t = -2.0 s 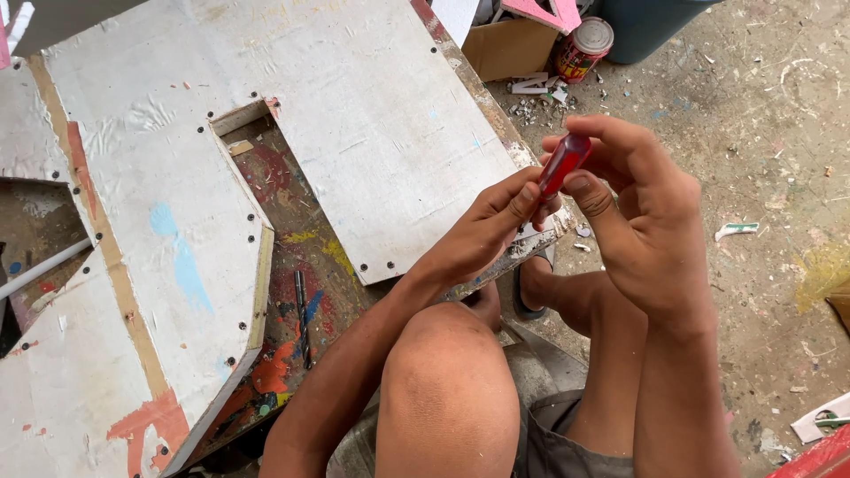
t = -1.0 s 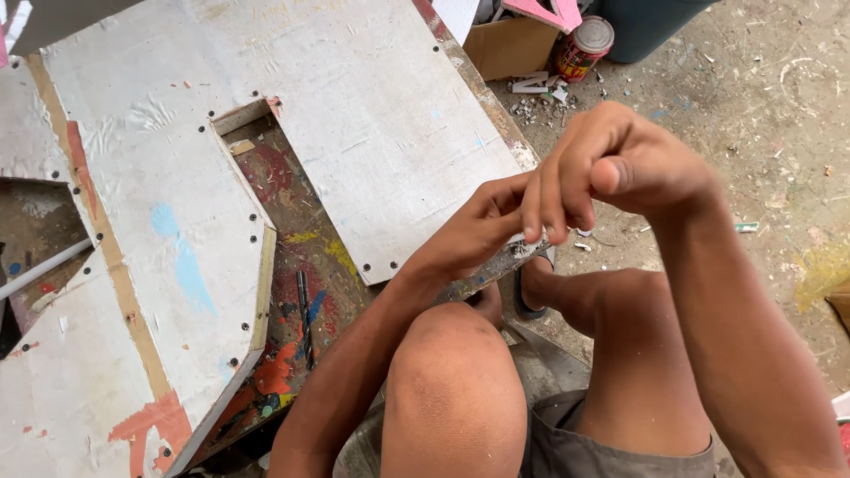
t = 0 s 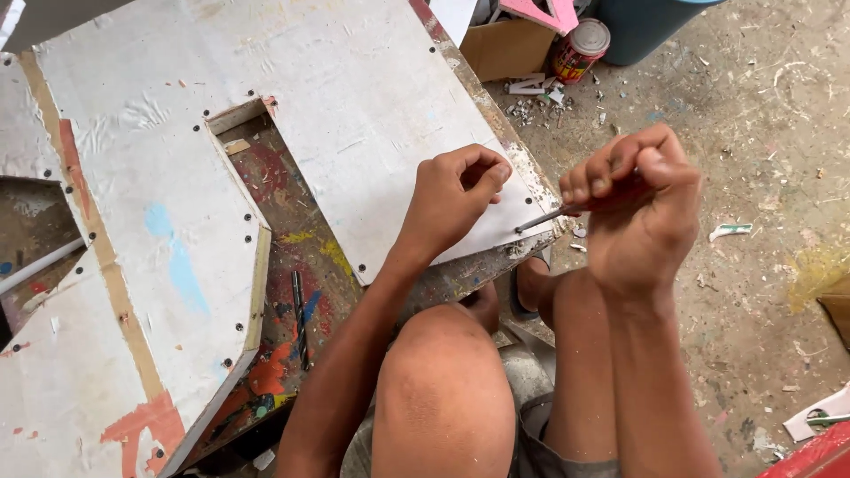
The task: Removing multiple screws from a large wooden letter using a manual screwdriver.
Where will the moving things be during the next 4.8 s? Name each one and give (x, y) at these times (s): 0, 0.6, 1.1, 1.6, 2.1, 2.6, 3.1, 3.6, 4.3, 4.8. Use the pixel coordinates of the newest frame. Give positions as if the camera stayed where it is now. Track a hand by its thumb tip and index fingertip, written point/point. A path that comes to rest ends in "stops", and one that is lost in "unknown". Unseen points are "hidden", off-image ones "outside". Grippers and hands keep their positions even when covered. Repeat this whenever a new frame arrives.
red-handled screwdriver: (584, 206) (527, 204) (541, 202) (534, 195) (553, 195) (541, 195) (561, 179) (586, 200) (588, 176) (561, 208)
left hand: (504, 169)/(509, 178) (497, 164)/(507, 171) (492, 164)/(500, 173) (495, 161)/(506, 169) (536, 228)/(541, 209) (537, 235)/(524, 230) (538, 226)/(524, 222) (545, 227)/(550, 222) (538, 227)/(539, 226) (527, 226)/(535, 239)
right hand: (640, 164)/(619, 175) (541, 156)/(547, 194) (551, 173)/(496, 192) (531, 139)/(563, 187) (581, 123)/(561, 166) (533, 148)/(593, 204) (558, 130)/(582, 171) (665, 142)/(625, 192) (620, 108)/(604, 198) (569, 210)/(561, 239)

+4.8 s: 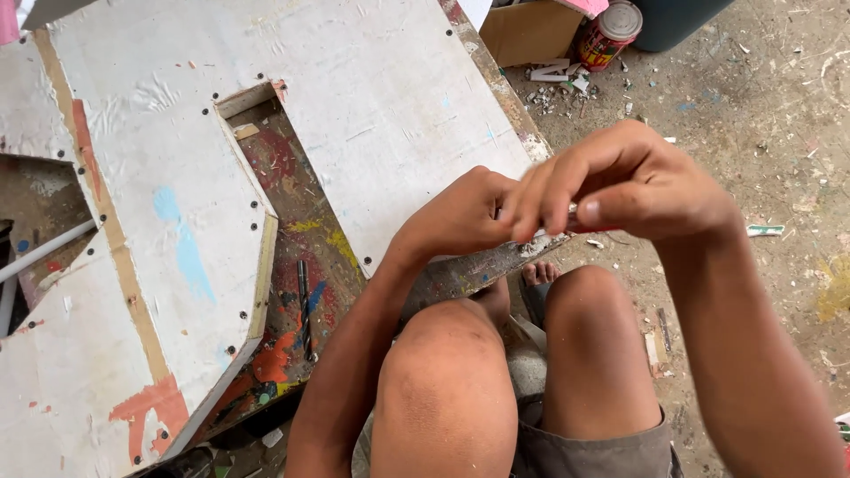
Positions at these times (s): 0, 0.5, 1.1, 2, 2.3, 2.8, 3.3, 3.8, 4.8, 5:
red-handled screwdriver: (574, 212) (581, 167) (566, 193) (570, 187) (578, 176) (541, 200) (554, 181) (545, 198) (556, 167) (550, 189)
small black screw: hidden (526, 228) hidden hidden (525, 226) (517, 225) (509, 224) (514, 234) (510, 239) (497, 245)
left hand: (538, 225)/(546, 239) (524, 217)/(548, 227) (546, 220)/(558, 222) (541, 220)/(542, 231) (544, 217)/(555, 219) (530, 221)/(543, 220) (537, 217)/(540, 221) stops
right hand: (582, 216)/(571, 246) (624, 88)/(591, 173) (556, 176)/(605, 211) (559, 161)/(596, 204) (604, 122)/(581, 192) (540, 223)/(540, 258) (548, 132)/(583, 195) (566, 122)/(558, 179) (583, 97)/(564, 142) (549, 154)/(531, 185)

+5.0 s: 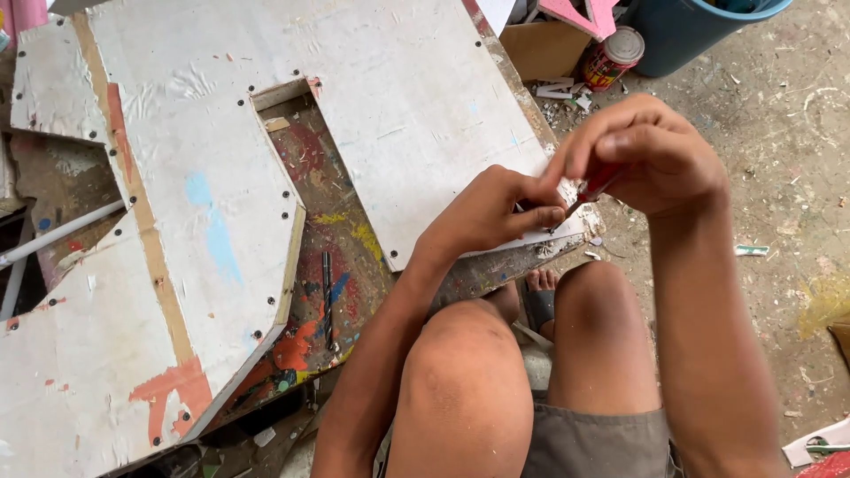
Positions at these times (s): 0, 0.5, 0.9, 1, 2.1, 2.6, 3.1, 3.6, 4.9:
red-handled screwdriver: (594, 186) (601, 197) (637, 224) (642, 220) (660, 270) (635, 282) (685, 291) (682, 240) (656, 215)
large white wooden letter: (240, 139) (240, 139) (240, 139) (240, 139) (240, 139) (246, 147) (244, 164) stops
small black screw: (551, 231) (549, 228) (554, 231) (555, 229) (567, 266) stops
small black screw: hidden hidden (571, 212) (571, 212) (571, 212) (571, 212) (571, 212) (587, 250) (585, 243)
left hand: (562, 214)/(560, 223) (564, 221)/(564, 224) (542, 188)/(543, 195) (543, 191)/(541, 194) (501, 250)/(499, 249) (443, 224)/(362, 212) (429, 254)/(359, 233) (421, 259)/(360, 230) (422, 255)/(360, 228)
right hand: (596, 154)/(575, 182) (663, 148)/(636, 197) (736, 184)/(676, 219) (715, 183)/(683, 206) (681, 240)/(672, 238) (604, 262)/(588, 228) (662, 265)/(654, 259) (747, 191)/(734, 207) (679, 139)/(628, 195)

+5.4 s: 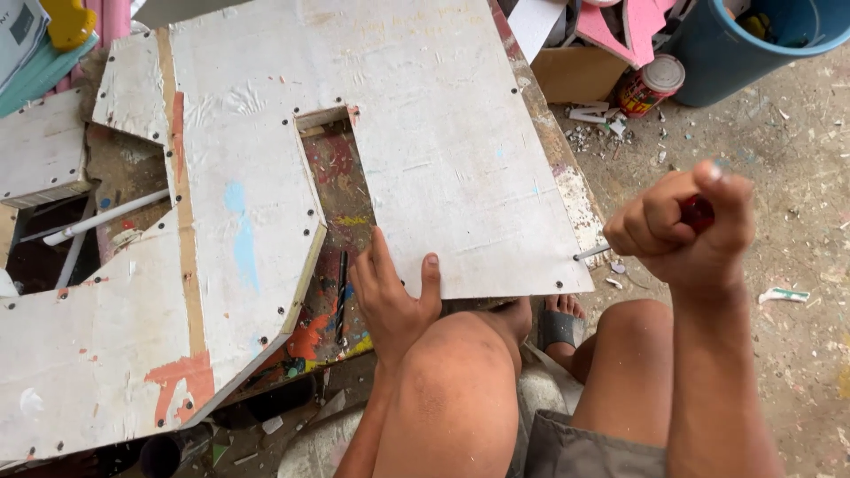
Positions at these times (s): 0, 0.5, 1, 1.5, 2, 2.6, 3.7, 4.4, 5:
red-handled screwdriver: (651, 231) (628, 234) (638, 225) (637, 238) (654, 235) (702, 267) (645, 242) (639, 238) (643, 246)
right hand: (707, 174)/(691, 236) (696, 163)/(652, 223) (722, 157)/(675, 209) (684, 185)/(662, 221) (745, 168)/(717, 221) (828, 236)/(774, 271) (704, 216)/(687, 213) (713, 184)/(686, 233) (736, 208)/(690, 244)

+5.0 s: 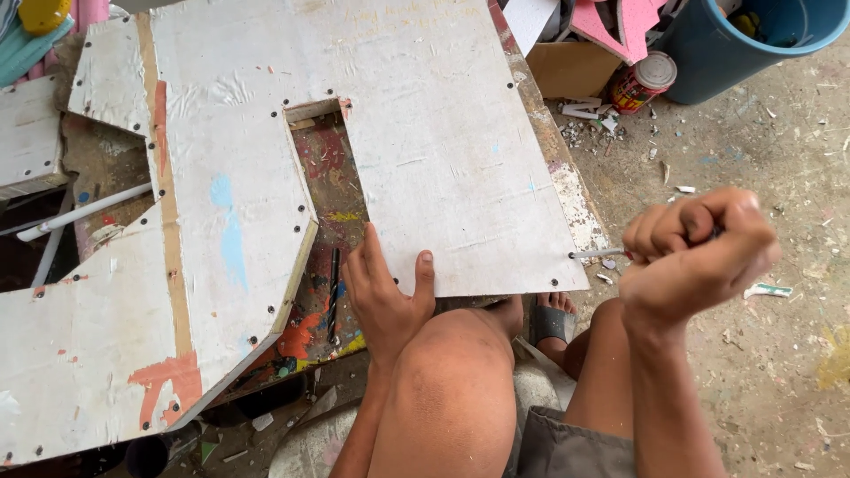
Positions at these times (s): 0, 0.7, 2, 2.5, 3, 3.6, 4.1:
red-handled screwdriver: (644, 247) (624, 234) (618, 236) (619, 233) hidden hidden hidden
left hand: (426, 257)/(370, 225) (425, 256)/(369, 225) (546, 233)/(542, 177) (748, 208)/(714, 246) (724, 178)/(728, 229) (683, 185)/(714, 215) (660, 139)/(675, 152)
right hand: (740, 209)/(691, 244) (681, 171)/(665, 214) (655, 179)/(634, 224) (660, 196)/(658, 239) (677, 198)/(680, 218) (639, 222)/(639, 232) (616, 199)/(632, 191)

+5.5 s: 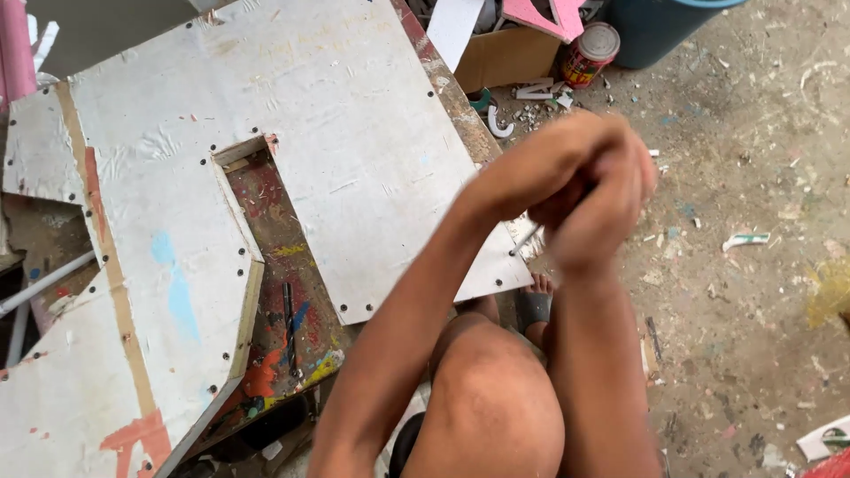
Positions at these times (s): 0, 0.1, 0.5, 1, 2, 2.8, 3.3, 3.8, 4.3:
red-handled screwdriver: (547, 223) (547, 225) (545, 233) (543, 245) (552, 235) (551, 227) (533, 198) (551, 204) (517, 225)
small black screw: (511, 252) (512, 253) (514, 256) (518, 259) (509, 261) (494, 246) (479, 233) (490, 231) hidden
left hand: (620, 121)/(626, 132) (624, 142)/(630, 146) (622, 177)/(662, 185) (617, 183)/(651, 220) (565, 143)/(599, 167) (575, 205)/(588, 211) (526, 230)/(539, 226) (551, 217)/(553, 223) (545, 232)/(563, 238)
right hand: (603, 187)/(616, 217) (621, 170)/(620, 196) (586, 205)/(596, 225) (560, 188)/(537, 227) (568, 168)/(549, 194) (631, 157)/(583, 209) (565, 121)/(552, 203) (568, 151)/(570, 194) (583, 189)/(527, 253)

